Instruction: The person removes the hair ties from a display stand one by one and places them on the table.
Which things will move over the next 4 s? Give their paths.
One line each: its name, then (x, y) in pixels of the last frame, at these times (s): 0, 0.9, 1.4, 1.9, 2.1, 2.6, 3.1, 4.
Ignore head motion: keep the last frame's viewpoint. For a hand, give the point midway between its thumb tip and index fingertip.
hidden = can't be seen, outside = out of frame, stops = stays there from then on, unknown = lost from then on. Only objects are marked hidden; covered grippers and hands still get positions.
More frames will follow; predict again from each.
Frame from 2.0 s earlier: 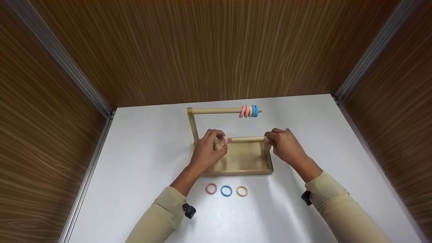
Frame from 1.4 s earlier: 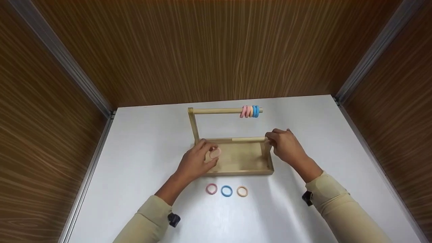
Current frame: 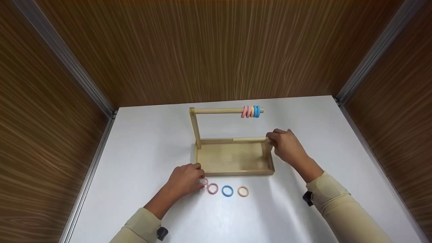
left hand: (207, 180) (207, 185) (207, 185) (207, 184) (207, 184) (209, 185) (206, 158) (196, 110)

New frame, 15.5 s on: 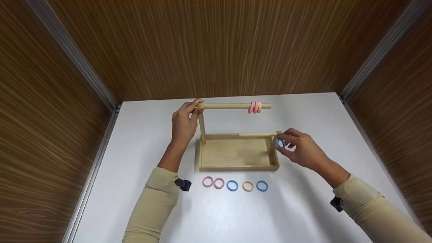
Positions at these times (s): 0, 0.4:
blue hair tie: (279, 142) (277, 160)
right hand: (279, 142) (276, 159)

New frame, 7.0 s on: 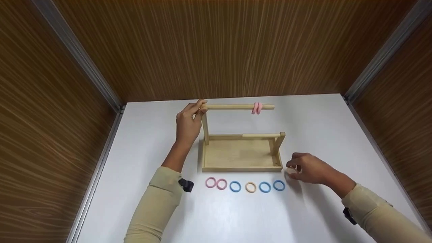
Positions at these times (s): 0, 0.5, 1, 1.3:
pale yellow hair tie: (290, 171) (289, 182) stops
right hand: (291, 171) (291, 179) stops

